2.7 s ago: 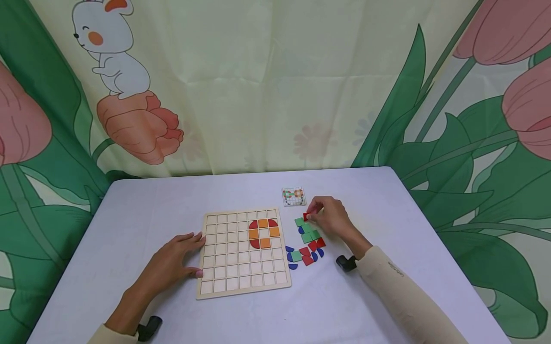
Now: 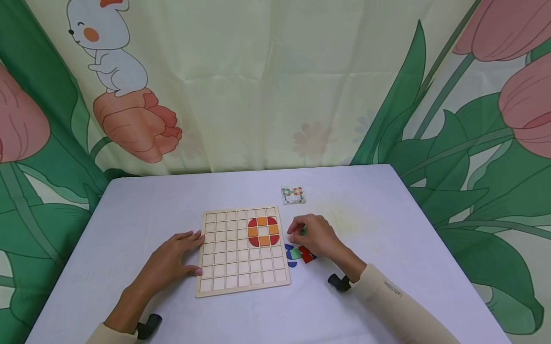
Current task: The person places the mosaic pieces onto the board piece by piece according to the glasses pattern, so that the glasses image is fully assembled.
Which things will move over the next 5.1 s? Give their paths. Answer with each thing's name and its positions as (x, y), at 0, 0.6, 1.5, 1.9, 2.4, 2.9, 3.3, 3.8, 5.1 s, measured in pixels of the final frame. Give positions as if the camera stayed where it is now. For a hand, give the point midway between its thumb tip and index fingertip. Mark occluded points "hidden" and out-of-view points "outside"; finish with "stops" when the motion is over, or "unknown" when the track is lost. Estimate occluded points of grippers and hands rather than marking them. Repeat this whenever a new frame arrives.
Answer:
blue semicircle tile: (288, 247) (288, 247) (288, 246) (288, 246) (287, 240) (287, 238) (285, 234) (282, 236) (274, 250)
right hand: (291, 239) (291, 250) (289, 249) (290, 251) (287, 243) (286, 240) (284, 238) (281, 239) (279, 251)

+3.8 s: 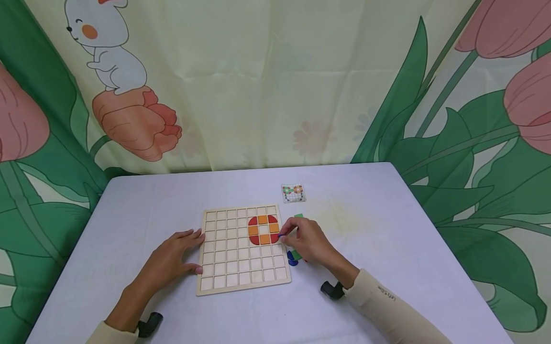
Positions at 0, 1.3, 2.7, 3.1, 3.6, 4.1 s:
blue semicircle tile: (282, 235) (275, 249) stops
right hand: (282, 238) (280, 250) (295, 256) (294, 254) (291, 253) (289, 254)

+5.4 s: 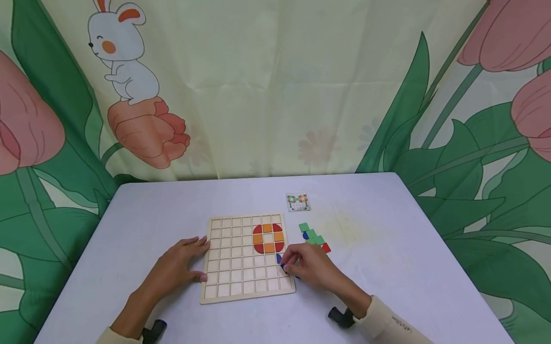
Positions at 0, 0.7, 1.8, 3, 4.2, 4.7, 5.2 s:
blue semicircle tile: (298, 277) hidden hidden (297, 272) (292, 264) (276, 276) (273, 283)
right hand: (286, 270) (286, 271) (283, 273) (299, 276) (294, 268) (278, 278) (274, 286)

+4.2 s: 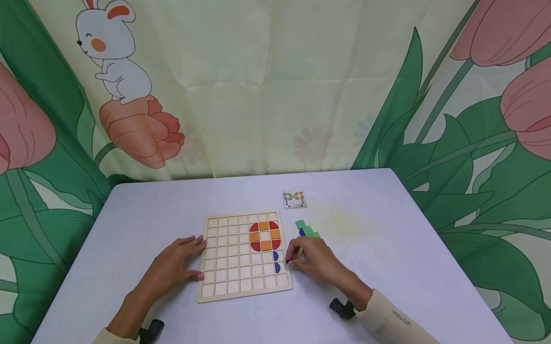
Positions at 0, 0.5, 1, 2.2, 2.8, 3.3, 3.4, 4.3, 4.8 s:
blue semicircle tile: (288, 261) (273, 274) (270, 281) stops
green square tile: (307, 230) (307, 230) (307, 230) (307, 230) (307, 230) (308, 230) (308, 229) (290, 228) (269, 232)
right hand: (290, 265) (275, 276) (271, 284) (280, 252) (302, 234) (311, 231) (311, 231) (295, 229) (273, 233)

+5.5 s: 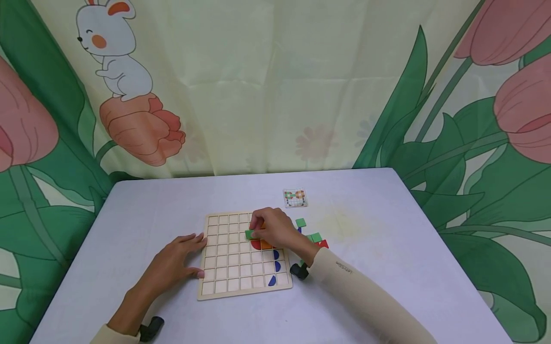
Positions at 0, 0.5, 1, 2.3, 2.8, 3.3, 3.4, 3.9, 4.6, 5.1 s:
green square tile: (300, 223) (300, 223) (300, 223) (300, 223) (301, 222) (299, 225) (296, 225) (273, 226) (244, 232) (235, 236)
right hand: (253, 235) (248, 235) (247, 236) (299, 224) (303, 223) (301, 224) (298, 224) (276, 226) (246, 231) (237, 235)

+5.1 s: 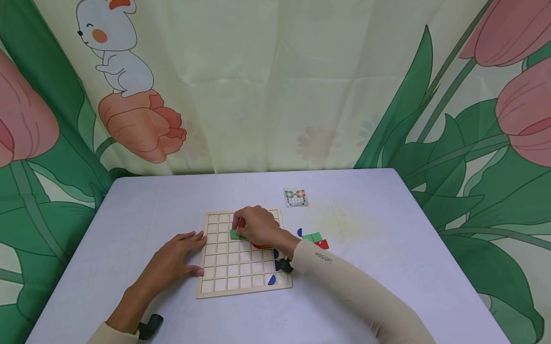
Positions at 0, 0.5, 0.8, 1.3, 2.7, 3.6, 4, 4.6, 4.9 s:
red mosaic tile: (324, 245) (324, 245) (324, 245) (324, 245) (324, 245) (324, 244) (325, 244) (316, 238) (303, 230)
right hand: (237, 233) (236, 235) (235, 235) (240, 232) (308, 231) (325, 245) (327, 247) (320, 240) (305, 233)

